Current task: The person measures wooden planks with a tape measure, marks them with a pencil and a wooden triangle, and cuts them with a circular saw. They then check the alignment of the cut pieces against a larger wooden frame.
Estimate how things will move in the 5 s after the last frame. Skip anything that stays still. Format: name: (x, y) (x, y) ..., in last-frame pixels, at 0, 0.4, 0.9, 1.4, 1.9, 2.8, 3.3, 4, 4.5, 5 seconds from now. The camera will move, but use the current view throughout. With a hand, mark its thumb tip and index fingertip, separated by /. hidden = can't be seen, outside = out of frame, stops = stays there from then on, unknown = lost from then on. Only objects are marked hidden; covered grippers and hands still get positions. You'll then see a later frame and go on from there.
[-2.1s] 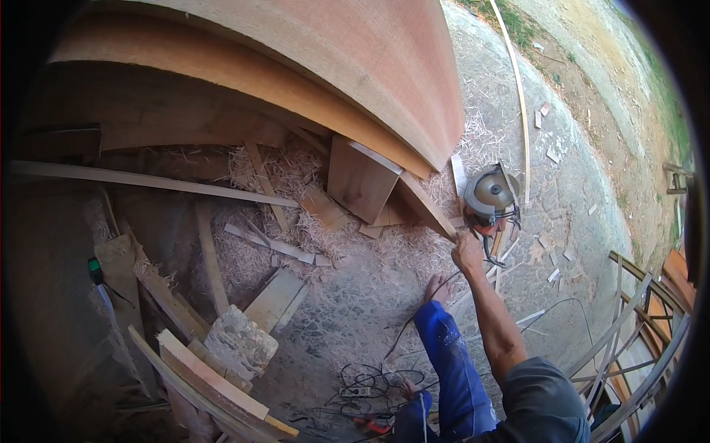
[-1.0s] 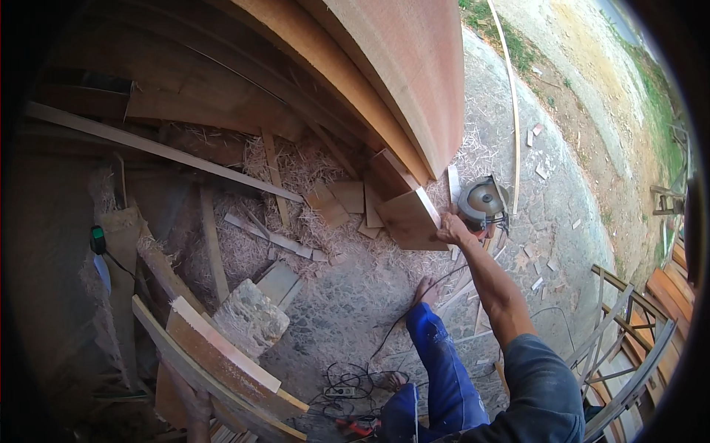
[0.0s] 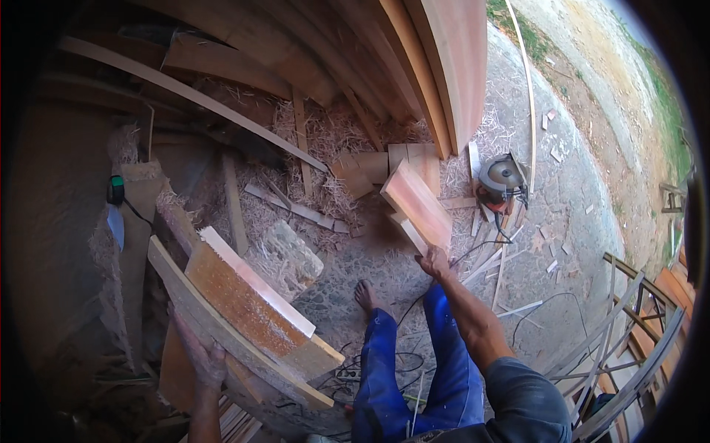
short wooden offcut with a knot: (408, 234) (406, 252) (409, 227) (412, 222) (423, 217) (513, 321) hidden (167, 429) (169, 424) (191, 415)
short pinkish wooden offcut: (419, 203) (403, 203) (384, 195) (393, 187) hidden hidden hidden (156, 439) (159, 432) hidden
wooden triangle square: (231, 336) (225, 346) (191, 350) (218, 341) (238, 331) (248, 416) (241, 428) outside outside outside
left hand: (221, 345)/(175, 308) (220, 347)/(176, 312) (206, 348)/(165, 318) (231, 345)/(179, 299) (233, 334)/(182, 308) (253, 419)/(214, 410) (243, 442)/(251, 433) outside outside outside
right hand: (416, 256)/(421, 240) (432, 269)/(434, 258) (432, 246)/(439, 252) (430, 237)/(435, 238) (439, 229)/(464, 217) (434, 352)/(441, 320) outside/(113, 441) (157, 442)/(140, 430) (160, 432)/(150, 425) (182, 421)/(174, 416)

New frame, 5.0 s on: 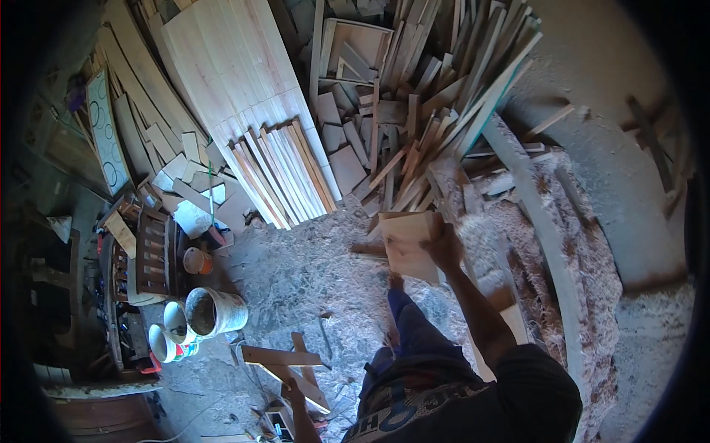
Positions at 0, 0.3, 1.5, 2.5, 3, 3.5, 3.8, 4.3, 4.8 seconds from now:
short wooden offcut with a knot: (410, 246) (393, 214) (383, 181) stops
wooden triangle square: (291, 371) (295, 367) (324, 246) (258, 96) (264, 108) stops
long orange-brown plank: (505, 327) (505, 327) (505, 327) (505, 327) (505, 327) (505, 327) (505, 327) (505, 327) (484, 426)
left hand: (289, 377)/(290, 377) (301, 376)/(296, 379) (316, 269)/(317, 273) (248, 102)/(248, 102) (264, 126)/(254, 115) (357, 218)/(363, 217) (422, 282)/(428, 281) (525, 380)/(535, 372) (522, 431)/(522, 416)
right hand: (423, 243)/(442, 229) (394, 201)/(407, 190) (379, 201)/(385, 190) (389, 259)/(402, 261) (366, 247)/(376, 250) (380, 322)/(384, 327) (385, 384)/(386, 386) outside/(458, 438) outside

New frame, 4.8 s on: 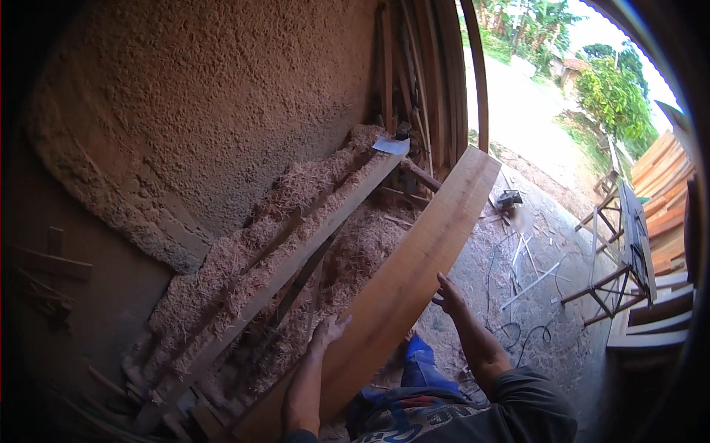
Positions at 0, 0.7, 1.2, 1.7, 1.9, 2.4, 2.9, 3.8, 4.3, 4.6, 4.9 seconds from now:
long orange-brown plank: (388, 299) (401, 288) (389, 325) (370, 372) (349, 389) outside outside outside stops
left hand: (351, 318)/(339, 319) (380, 288)/(368, 282) (330, 378)/(313, 404) outside/(331, 441) outside/(344, 433) outside outside (381, 374)/(387, 376) (468, 231)/(464, 234) (463, 137)/(460, 139) (477, 75)/(460, 72)

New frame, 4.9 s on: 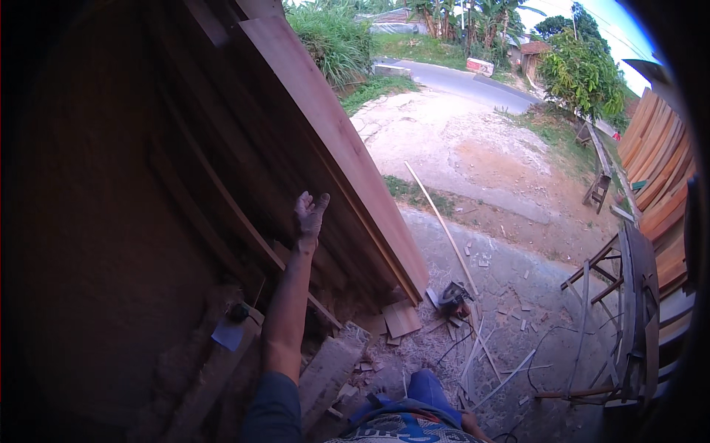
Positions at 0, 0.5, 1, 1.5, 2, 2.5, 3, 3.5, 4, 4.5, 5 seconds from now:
long pinkish plank: (338, 144) (341, 136) (317, 213) outside outside outside outside outside outside outside outside
long golden-brown plank: (349, 199) (348, 188) (317, 307) (289, 436) outside outside hidden hidden hidden hidden hidden
left hand: (326, 196)/(307, 191) (324, 142)/(316, 143) (336, 255)/(304, 239) outside/(320, 431) outside outside outside outside outside outside outside
right hand: (455, 413)/(455, 409) (488, 326)/(487, 325) (420, 247)/(403, 221) (416, 314)/(395, 311) (393, 411)/(360, 409) outside outside outside outside outside outside

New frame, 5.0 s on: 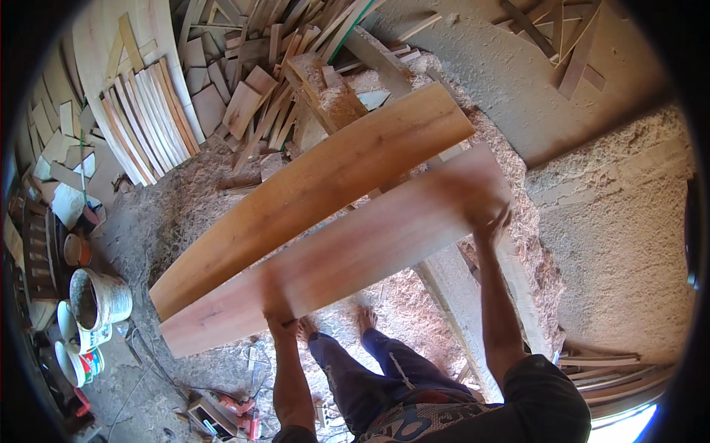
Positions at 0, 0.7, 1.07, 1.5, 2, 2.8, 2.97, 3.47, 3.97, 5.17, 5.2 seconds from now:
long pinkish plank: (344, 257) (306, 278) (335, 307) (373, 303) (376, 291) (366, 282) (361, 283) (366, 263) (345, 281) stops
left hand: (262, 309)/(274, 300) (285, 309)/(284, 303) (317, 338)/(313, 331) (323, 348)/(326, 334) (312, 329)/(317, 318) (305, 317)/(310, 315) (312, 321)/(312, 330) (389, 275)/(363, 248) (412, 276)/(416, 247) (457, 380)/(459, 364) (458, 382)/(460, 367)
right hand: (470, 215)/(506, 203) (487, 202)/(490, 195) (500, 199)/(500, 211) (506, 216)/(509, 224) (497, 199)/(500, 213) (477, 204)/(479, 208) (473, 201)/(476, 205) (465, 225)/(479, 209) (453, 382)/(458, 376) (545, 375)/(553, 368) (546, 376)/(553, 369)

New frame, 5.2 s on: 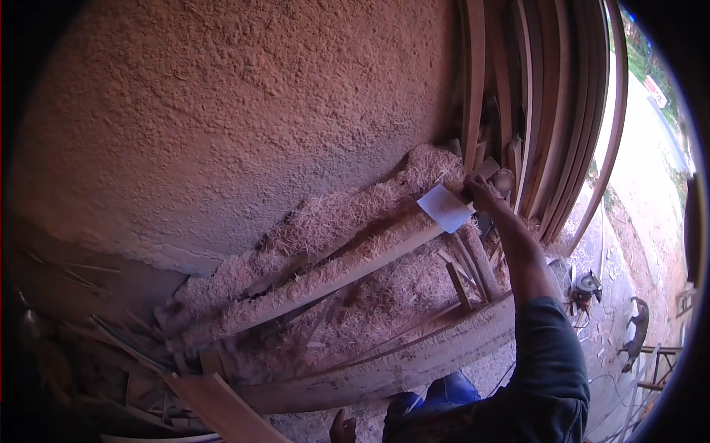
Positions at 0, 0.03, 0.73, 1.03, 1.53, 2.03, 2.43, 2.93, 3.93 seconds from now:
green and black tape measure: (469, 190) (467, 192) outside outside (332, 440) outside (213, 426) (223, 422) (230, 413)
left hand: (351, 419)/(339, 409) (353, 420)/(341, 411) (338, 425)/(342, 413) outside/(320, 439) (267, 437)/(270, 434) (267, 402)/(247, 399) (276, 398)/(258, 392) (284, 398)/(255, 395) (279, 407)/(251, 401)
right hand: (475, 201)/(467, 181) (476, 201)/(470, 180) (353, 430)/(340, 417) outside (373, 414)/(358, 404) (271, 423)/(268, 414) (231, 414)/(232, 405) (249, 410)/(251, 401) (259, 401)/(257, 391)

